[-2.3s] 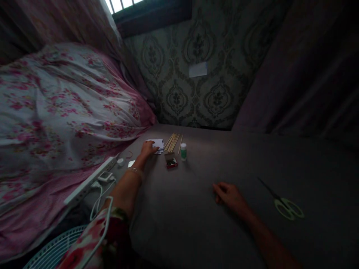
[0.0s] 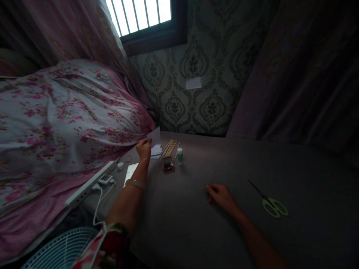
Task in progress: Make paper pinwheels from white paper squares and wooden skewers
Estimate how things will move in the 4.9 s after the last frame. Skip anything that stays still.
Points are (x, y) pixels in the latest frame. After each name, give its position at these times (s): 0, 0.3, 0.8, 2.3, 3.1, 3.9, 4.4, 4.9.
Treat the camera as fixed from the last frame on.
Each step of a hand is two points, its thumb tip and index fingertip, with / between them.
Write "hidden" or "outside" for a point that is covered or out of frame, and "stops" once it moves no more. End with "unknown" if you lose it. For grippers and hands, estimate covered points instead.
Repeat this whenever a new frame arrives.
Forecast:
white paper square: (154, 137) (162, 136) (204, 151) (223, 165) (220, 163) (214, 161) (212, 161) (210, 156)
green-handled scissors: (268, 201) (268, 201) (268, 201) (268, 201) (268, 201) (267, 198) (251, 177) (241, 179)
left hand: (150, 139)/(150, 139) (155, 138)/(156, 140) (196, 153)/(197, 154) (216, 170)/(211, 167) (220, 174)/(216, 175) (216, 173)/(212, 173) (215, 171)/(211, 172) (213, 169)/(208, 170)
right hand: (204, 185)/(207, 195) (204, 183)/(206, 192) (222, 175)/(218, 171) (230, 173)/(229, 175) (235, 169)/(232, 173) (268, 206)/(278, 211) (253, 180)/(252, 185) (241, 174)/(235, 184)

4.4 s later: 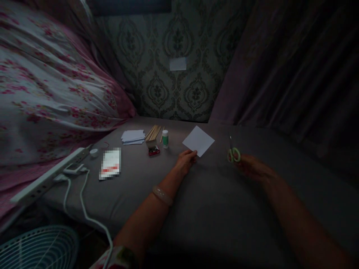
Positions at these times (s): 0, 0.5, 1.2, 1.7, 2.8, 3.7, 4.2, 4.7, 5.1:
white paper square: (198, 141) (196, 135) (208, 123) (203, 135) stops
green-handled scissors: (232, 150) (226, 149) (222, 158) (214, 163) (212, 165) stops
left hand: (201, 150)/(196, 152) (199, 146)/(194, 149) (212, 136)/(205, 140) (207, 147)/(200, 149) (207, 148)/(204, 151) stops
right hand: (233, 154)/(232, 159) (226, 147)/(219, 158) (212, 163)/(213, 167) (207, 171)/(211, 173) (207, 171)/(210, 175) stops

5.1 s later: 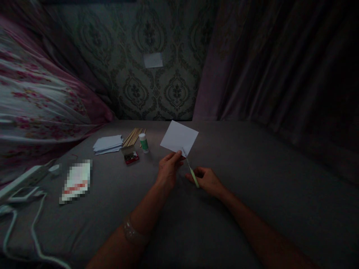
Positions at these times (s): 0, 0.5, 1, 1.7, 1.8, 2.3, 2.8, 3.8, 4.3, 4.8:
white paper square: (179, 138) (179, 138) (181, 139) (181, 140) (181, 140) (175, 139) (191, 148) (198, 154) (192, 144) (181, 128)
green-handled scissors: (190, 168) (191, 169) (190, 168) (190, 168) (190, 168) (205, 154) (223, 145) (219, 148) (216, 148) (195, 154)
left hand: (183, 152)/(182, 155) (184, 152)/(182, 154) (185, 153)/(183, 155) (182, 151)/(180, 155) (182, 151)/(179, 155) (176, 151)/(172, 153) (187, 157)/(184, 156) (189, 154)/(186, 156) (192, 155)/(188, 156) (183, 139)/(178, 139)
right hand: (184, 177)/(193, 180) (185, 176)/(194, 180) (184, 175)/(194, 180) (184, 175)/(192, 180) (184, 175)/(192, 180) (197, 160)/(199, 166) (212, 150)/(212, 153) (209, 155)/(210, 155) (206, 150)/(208, 152) (188, 153)/(189, 161)

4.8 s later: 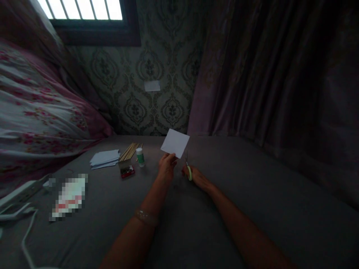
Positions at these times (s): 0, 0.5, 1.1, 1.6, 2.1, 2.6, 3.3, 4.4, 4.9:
left hand: (177, 153)/(173, 153) (177, 155)/(174, 156) (177, 154)/(175, 156) (177, 154)/(175, 156) (177, 155)/(175, 156) (177, 155)/(175, 155) (177, 155)/(175, 157) (182, 158)/(179, 161) (182, 158)/(178, 161)
right hand: (182, 166)/(183, 174) (179, 174)/(185, 181) stops

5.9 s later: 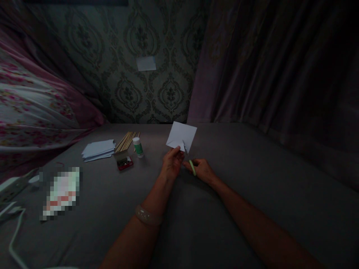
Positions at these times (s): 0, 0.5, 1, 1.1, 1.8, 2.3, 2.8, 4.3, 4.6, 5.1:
white paper square: (181, 137) (181, 137) (180, 137) (175, 135) (186, 146) (190, 151) (192, 145) (175, 136) (176, 136) (178, 137)
green-handled scissors: (190, 159) (189, 159) (189, 160) (187, 161) (215, 147) (208, 150) (212, 148) (193, 161) (192, 162) (191, 162)
right hand: (182, 163)/(191, 171) (181, 163)/(191, 172) (182, 165)/(190, 172) (181, 166)/(189, 173) (206, 146)/(203, 152) (199, 154)/(200, 156) (201, 151)/(204, 154) (185, 164)/(192, 171) (184, 166)/(191, 175) (185, 167)/(189, 176)

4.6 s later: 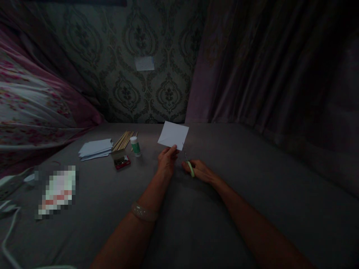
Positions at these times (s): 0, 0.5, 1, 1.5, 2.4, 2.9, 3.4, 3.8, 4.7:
white paper square: (173, 135) (175, 136) (175, 137) (175, 136) (175, 135) (179, 136) stops
left hand: (178, 145)/(173, 150) (180, 147)/(175, 150) (180, 147)/(176, 151) (180, 147)/(176, 150) (180, 146)/(175, 150) (183, 148)/(180, 150) stops

